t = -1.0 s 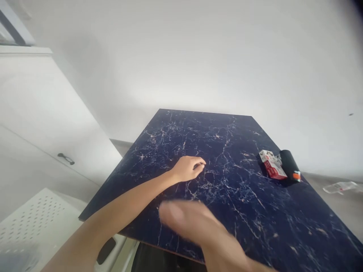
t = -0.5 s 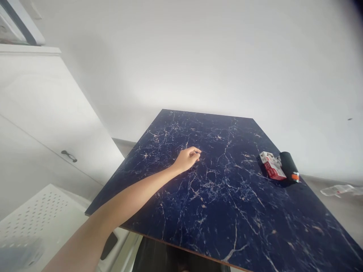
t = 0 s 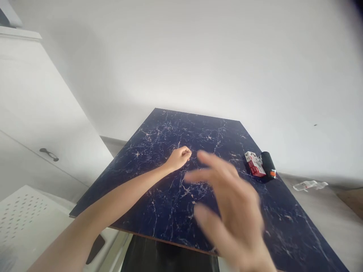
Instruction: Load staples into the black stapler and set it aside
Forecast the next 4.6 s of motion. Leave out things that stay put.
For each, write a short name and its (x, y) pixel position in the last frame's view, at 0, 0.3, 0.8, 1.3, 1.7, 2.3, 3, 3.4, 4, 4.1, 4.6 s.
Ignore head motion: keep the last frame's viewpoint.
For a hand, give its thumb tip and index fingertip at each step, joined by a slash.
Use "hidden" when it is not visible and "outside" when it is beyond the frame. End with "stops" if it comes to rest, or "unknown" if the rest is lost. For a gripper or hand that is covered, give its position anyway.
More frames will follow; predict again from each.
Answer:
black stapler with orange button: (268, 165) (268, 165) (268, 165) (268, 165) (268, 165) (269, 161) (202, 149) (161, 144) (163, 143) (164, 143) (159, 144)
larger red and white box: (252, 163) (252, 163) (252, 163) (252, 163) (252, 163) (254, 164) (191, 151) (156, 139) (156, 140) (157, 140) (158, 137)
small red and white staple box: (257, 167) (257, 167) (257, 167) (257, 167) (257, 167) (257, 168) (192, 155) (178, 153) (157, 149) (153, 148) hidden
left hand: (190, 154)/(191, 157) (194, 164)/(198, 157) (193, 167)/(202, 161) (193, 167)/(201, 161) (195, 166)/(200, 161) (191, 159)/(196, 152) (156, 141)/(160, 135) (156, 145)/(159, 146) (159, 152)/(159, 150) (161, 153)/(160, 150) (154, 150)/(157, 145)

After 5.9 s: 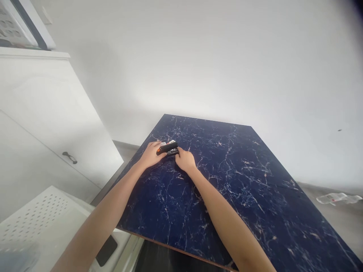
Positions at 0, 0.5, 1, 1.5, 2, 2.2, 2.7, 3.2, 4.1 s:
small red and white staple box: (163, 144) (156, 144) (162, 147) (168, 150) (174, 153) stops
left hand: (166, 153)/(166, 147) (153, 143)/(157, 141) (170, 154)/(179, 151) (170, 156)/(180, 146) (189, 172)/(197, 163) (202, 182)/(210, 174) (203, 172)/(205, 171) stops
right hand: (178, 155)/(176, 148) (175, 156)/(171, 147) (186, 144)/(183, 142) (186, 144)/(184, 140) (191, 174)/(189, 161) (203, 179)/(197, 167) (200, 174)/(197, 159) stops

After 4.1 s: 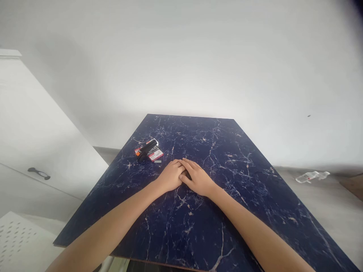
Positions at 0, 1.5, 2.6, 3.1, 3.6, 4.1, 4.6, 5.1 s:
black stapler with orange button: (146, 149) (175, 163) (178, 165) (179, 166) (182, 169) (183, 165) stops
larger red and white box: (143, 147) (178, 157) (181, 159) stops
silver strip of staples: (158, 161) (158, 161) (158, 161) (175, 189) (193, 166) (190, 174) (195, 167) hidden
left hand: (185, 173)/(190, 170) (177, 167)/(181, 158) (175, 164)/(178, 161) (175, 163)/(177, 163) (181, 175)/(186, 166) (186, 178)/(187, 177) (181, 172)/(184, 173) (182, 172)/(184, 174)
right hand: (181, 176)/(179, 160) (188, 171)/(186, 170) (208, 168)/(209, 170) (175, 193)/(174, 193) (194, 167)/(191, 165) (189, 175)/(186, 173) (199, 165)/(196, 164) (198, 171)/(194, 169)

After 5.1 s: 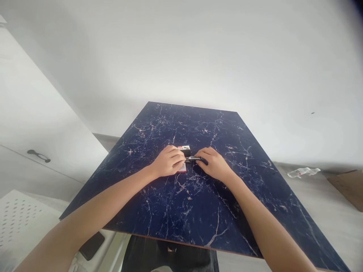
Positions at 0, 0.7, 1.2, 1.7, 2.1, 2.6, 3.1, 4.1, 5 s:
black stapler with orange button: (186, 154) (186, 153) (187, 154) (185, 154) (185, 154) (185, 154) (185, 154) (180, 153) (189, 162)
larger red and white box: (183, 148) (183, 148) (183, 148) (183, 148) (183, 148) (183, 148) (183, 148) (183, 148) (181, 158)
left hand: (183, 160)/(184, 162) (186, 164)/(190, 162) (184, 160)/(188, 155) (181, 153)/(185, 148) (181, 153)/(185, 149) (181, 153)/(185, 149) (182, 154)/(185, 150) (180, 157)/(183, 149) (181, 152)/(186, 145)
right hand: (198, 160)/(194, 158) (190, 164)/(187, 161) (197, 157)/(194, 157) (197, 159)/(194, 158) (197, 158)/(193, 157) (196, 159)/(192, 158) (196, 159)/(191, 158) (183, 170)/(187, 172) (190, 159)/(192, 145)

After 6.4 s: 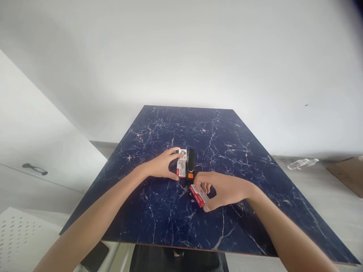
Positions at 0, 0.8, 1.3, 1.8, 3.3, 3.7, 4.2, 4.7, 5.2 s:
black stapler with orange button: (191, 164) (199, 166) (198, 166) (199, 166) (200, 164) (242, 146) (266, 145) (268, 145) (270, 152)
larger red and white box: (181, 162) (188, 164) (189, 163) (189, 163) (191, 163) (231, 150) (255, 147) (255, 146) (254, 151)
small red and white staple box: (199, 195) (189, 173) (190, 173) (189, 172) (192, 172) (236, 157) (258, 153) (256, 153) (258, 156)
left hand: (179, 180)/(186, 154) (187, 186)/(190, 154) (188, 187)/(193, 158) (187, 187)/(191, 156) (190, 182)/(195, 156) (237, 168)/(236, 146) (260, 165)/(259, 140) (262, 165)/(260, 137) (208, 141)/(208, 135)
right hand: (206, 205)/(199, 193) (200, 161)/(202, 157) (198, 163)/(201, 160) (198, 163)/(202, 160) (197, 164)/(202, 154) (243, 148)/(244, 145) (256, 154)/(272, 138) (262, 147)/(282, 136) (228, 153)/(218, 149)

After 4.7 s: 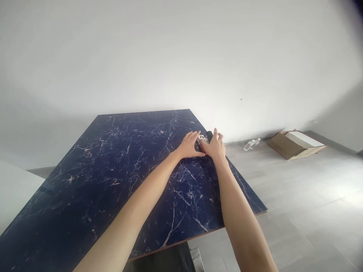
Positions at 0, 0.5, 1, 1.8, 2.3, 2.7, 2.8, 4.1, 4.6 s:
left hand: (205, 155)/(201, 131) (156, 144)/(157, 138) (156, 173)/(146, 182) (155, 171)/(147, 180) (154, 171)/(147, 180) (153, 167)/(151, 171) (151, 163)/(153, 158) (148, 158)/(151, 152) (146, 164)/(150, 158)
right hand: (204, 140)/(216, 128) (176, 151)/(168, 149) (166, 159)/(162, 161) (162, 161)/(158, 160) (160, 160)/(157, 159) (160, 160)/(154, 155) (158, 161)/(154, 148) (150, 158)/(143, 153) (149, 159)/(144, 159)

